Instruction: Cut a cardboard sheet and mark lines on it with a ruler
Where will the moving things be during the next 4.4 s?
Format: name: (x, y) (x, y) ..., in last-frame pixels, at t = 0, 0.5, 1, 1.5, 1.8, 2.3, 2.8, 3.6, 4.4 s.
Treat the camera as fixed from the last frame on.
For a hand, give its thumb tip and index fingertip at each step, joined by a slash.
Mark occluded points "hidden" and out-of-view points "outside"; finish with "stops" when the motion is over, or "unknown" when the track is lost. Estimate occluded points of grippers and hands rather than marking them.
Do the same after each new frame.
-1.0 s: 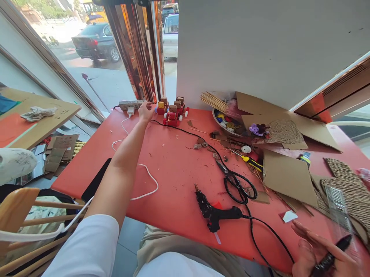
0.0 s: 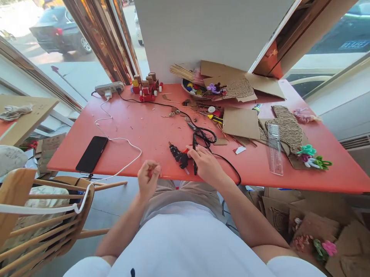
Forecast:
black marker pen: (195, 156) (238, 156) (253, 157) (251, 154) (251, 150) (256, 154) (297, 153) (235, 161) (241, 157)
black hot glue gun: (181, 156) (208, 144) (219, 140) (220, 137) (220, 134) (225, 137) (264, 126) (210, 153) (220, 153)
black-handled scissors: (200, 133) (200, 133) (200, 133) (200, 133) (200, 133) (199, 131) (213, 127) stops
left hand: (159, 163)/(158, 168) (176, 180)/(180, 157) (156, 126)/(149, 117) (154, 116)/(144, 109) (182, 125)/(167, 115) (193, 127)/(183, 115) (217, 151)/(208, 129) (159, 122)/(158, 113) (156, 123)/(157, 114)
right hand: (197, 159)/(181, 154) (220, 153)/(221, 163) (226, 151)/(233, 166) (223, 147)/(231, 161) (223, 146)/(232, 159) (230, 149)/(235, 157) (257, 140)/(266, 157) (226, 157)/(224, 165) (238, 153)/(226, 156)

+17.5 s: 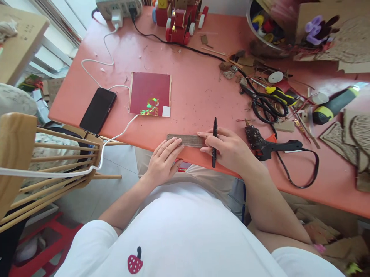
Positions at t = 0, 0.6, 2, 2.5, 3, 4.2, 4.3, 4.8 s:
black marker pen: (214, 142) (225, 145) hidden (244, 161) outside (264, 129) (262, 129) (209, 120)
square cardboard sheet with a red side: (150, 95) (150, 95) (150, 95) (150, 95) (151, 94) (196, 106) (193, 111) (164, 96)
narrow brown cardboard strip: (185, 141) (185, 140) (185, 139) (204, 148) hidden (350, 158) stops
clear plastic ruler: (191, 141) (191, 141) hidden (322, 129) stops
left hand: (179, 158)/(185, 144) (178, 157)/(185, 144) (177, 139)/(177, 138) (197, 145)/(199, 147) (151, 113)/(156, 101) (177, 110)/(170, 106) (178, 116)/(172, 107) (157, 108)/(152, 110)
right hand: (200, 146)/(198, 146) (209, 145)/(208, 151) unknown

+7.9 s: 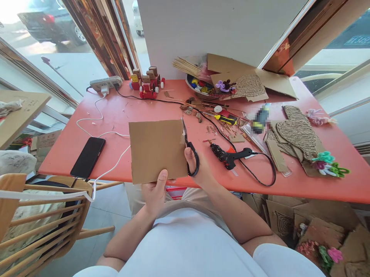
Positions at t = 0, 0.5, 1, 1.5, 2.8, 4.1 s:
black marker pen: (178, 140) (178, 140) (178, 140) (178, 140) (178, 140) (175, 147)
black-handled scissors: hidden (187, 152) (198, 146) (185, 161) (210, 135) (280, 147)
square cardboard sheet with a red side: (158, 150) (146, 139) (155, 141) (152, 150) (150, 147) (235, 115)
left hand: (165, 167)/(165, 173) (155, 156)/(154, 157) (139, 157)/(142, 151) (145, 159)/(139, 144) (143, 154)/(140, 141) (170, 160)/(170, 150)

